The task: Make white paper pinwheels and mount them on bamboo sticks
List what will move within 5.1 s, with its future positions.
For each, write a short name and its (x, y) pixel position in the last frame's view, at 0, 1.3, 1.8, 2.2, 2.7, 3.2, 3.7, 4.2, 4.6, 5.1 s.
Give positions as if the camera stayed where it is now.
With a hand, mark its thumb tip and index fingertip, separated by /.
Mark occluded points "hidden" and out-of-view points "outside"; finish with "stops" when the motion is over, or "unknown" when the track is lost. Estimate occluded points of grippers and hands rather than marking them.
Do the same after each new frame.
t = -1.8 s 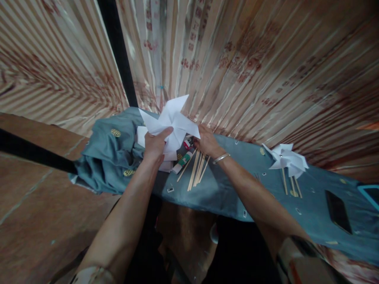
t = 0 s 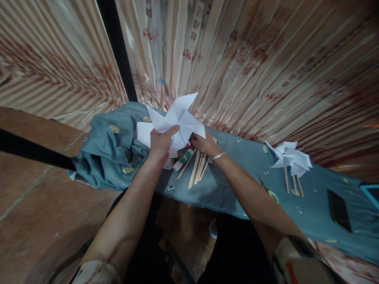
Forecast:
white paper pinwheel: (178, 124) (218, 148) (216, 148) (217, 150) (221, 155) (231, 165) (235, 171) stops
metal thumbtack: hidden hidden hidden hidden hidden (242, 182) (238, 177) stops
left hand: (182, 125)/(175, 119) (222, 150)/(215, 145) (221, 150)/(213, 145) (219, 153)/(214, 148) (223, 158)/(217, 154) (232, 168)/(227, 164) (238, 176)/(233, 171) stops
right hand: (194, 139)/(188, 136) (236, 181)/(229, 179) (228, 180)/(224, 180) (236, 183)/(231, 180) (229, 183)/(224, 181) (246, 186)/(242, 184) (241, 180)/(239, 180) (240, 180)/(237, 179) stops

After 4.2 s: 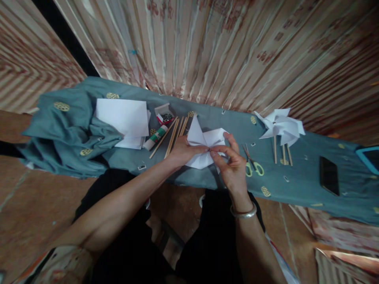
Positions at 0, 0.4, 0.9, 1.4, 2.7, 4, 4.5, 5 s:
right hand: (212, 152)/(211, 152) (212, 153)/(211, 153) (211, 153)/(211, 154) (210, 152)/(210, 154) (220, 147)/(212, 150) (207, 152)/(208, 148) stops

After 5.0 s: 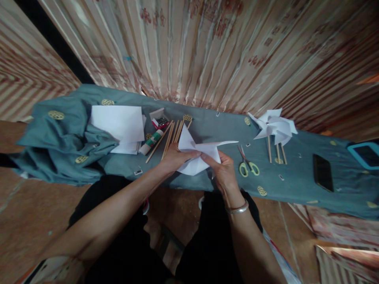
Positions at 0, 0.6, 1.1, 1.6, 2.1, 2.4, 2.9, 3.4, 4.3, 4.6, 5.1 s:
white paper pinwheel: (200, 152) (199, 153) (199, 154) (199, 157) (198, 157) (201, 154) (205, 152) (202, 163) (230, 169) stops
bamboo stick: (187, 129) (187, 129) (187, 129) (187, 129) (187, 129) (187, 129) (187, 129) (197, 139) (218, 158) (220, 160) (222, 160)
left hand: (202, 154)/(196, 151) (201, 153)/(196, 151) (201, 155)/(197, 150) (202, 157)/(198, 152) (201, 159)/(198, 155) (202, 158)/(200, 152) (185, 139)/(188, 136) unknown
right hand: (201, 155)/(202, 150) (201, 155)/(202, 151) (200, 155)/(201, 151) (203, 158)/(202, 154) (200, 160)/(201, 156) (205, 157)/(205, 154) (208, 158)/(209, 154) (205, 166)/(203, 164) (235, 173)/(232, 163) stops

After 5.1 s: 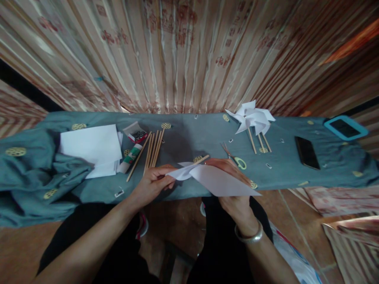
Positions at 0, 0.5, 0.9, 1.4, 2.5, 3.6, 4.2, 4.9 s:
white paper pinwheel: (206, 174) (206, 175) (207, 176) (206, 176) (208, 174) (184, 178) (181, 182) (179, 179)
bamboo stick: (184, 170) (184, 172) (184, 173) (184, 173) (184, 172) (162, 201) (168, 219) (167, 220)
left hand: (180, 176)/(172, 188) (180, 179)/(182, 180) (180, 181)/(178, 184) (179, 180)/(175, 188) (179, 179)/(179, 184) (162, 200)/(168, 195) (179, 211)/(177, 204) (177, 210)/(181, 215)
right hand: (212, 176)/(206, 168) (212, 176)/(206, 168) (213, 176)/(207, 167) (212, 176)/(208, 168) (211, 175)/(208, 166) (184, 183)/(184, 174) (184, 179)/(187, 177) (183, 179)/(187, 177)

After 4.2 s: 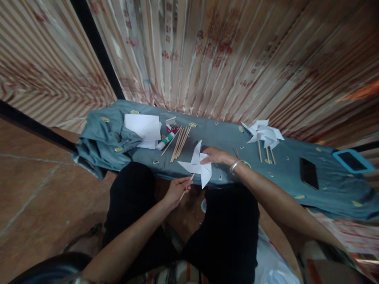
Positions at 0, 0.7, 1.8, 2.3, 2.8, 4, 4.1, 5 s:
white paper pinwheel: (200, 164) (198, 162) (198, 162) (197, 164) (198, 163) (198, 163) (198, 163) (210, 130)
bamboo stick: (190, 181) (191, 184) (191, 182) (191, 182) (191, 182) (191, 184) (190, 184) (206, 156)
left hand: (196, 181)/(194, 179) (196, 180)/(196, 187) (194, 177)/(196, 187) (195, 177)/(196, 186) (196, 177)/(196, 187) (195, 178)/(196, 187) (195, 178)/(195, 187) (210, 151)/(211, 158)
right hand: (201, 164)/(203, 163) (201, 163)/(203, 164) (200, 163)/(202, 164) (201, 164)/(203, 162) (198, 164)/(206, 162) (199, 164)/(205, 163) (200, 164)/(205, 162) (236, 140)/(234, 139)

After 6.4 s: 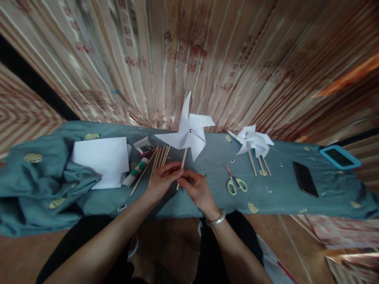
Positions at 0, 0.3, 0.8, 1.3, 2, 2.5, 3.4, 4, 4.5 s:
white paper pinwheel: (191, 131) (186, 132) (197, 142) (196, 143) (194, 141) (202, 147) (197, 143) stops
metal thumbtack: (191, 131) (186, 132) (197, 142) (196, 143) (195, 141) (203, 147) (197, 142) stops
bamboo stick: (184, 160) (181, 161) (187, 170) (187, 169) (184, 172) (188, 177) (187, 171) (188, 171) (187, 175)
left hand: (186, 170)/(183, 165) (183, 169)/(181, 166) (189, 178)/(187, 173) (188, 178)/(187, 173) (188, 176)/(186, 171) (191, 182)/(189, 178) (189, 178)/(187, 174) stops
right hand: (176, 178)/(176, 179) (183, 174)/(182, 176) (206, 162)/(210, 154) (202, 164)/(204, 157) (203, 163)/(202, 161) (223, 160)/(226, 151) (210, 166)/(211, 160) (197, 170)/(197, 169) unknown

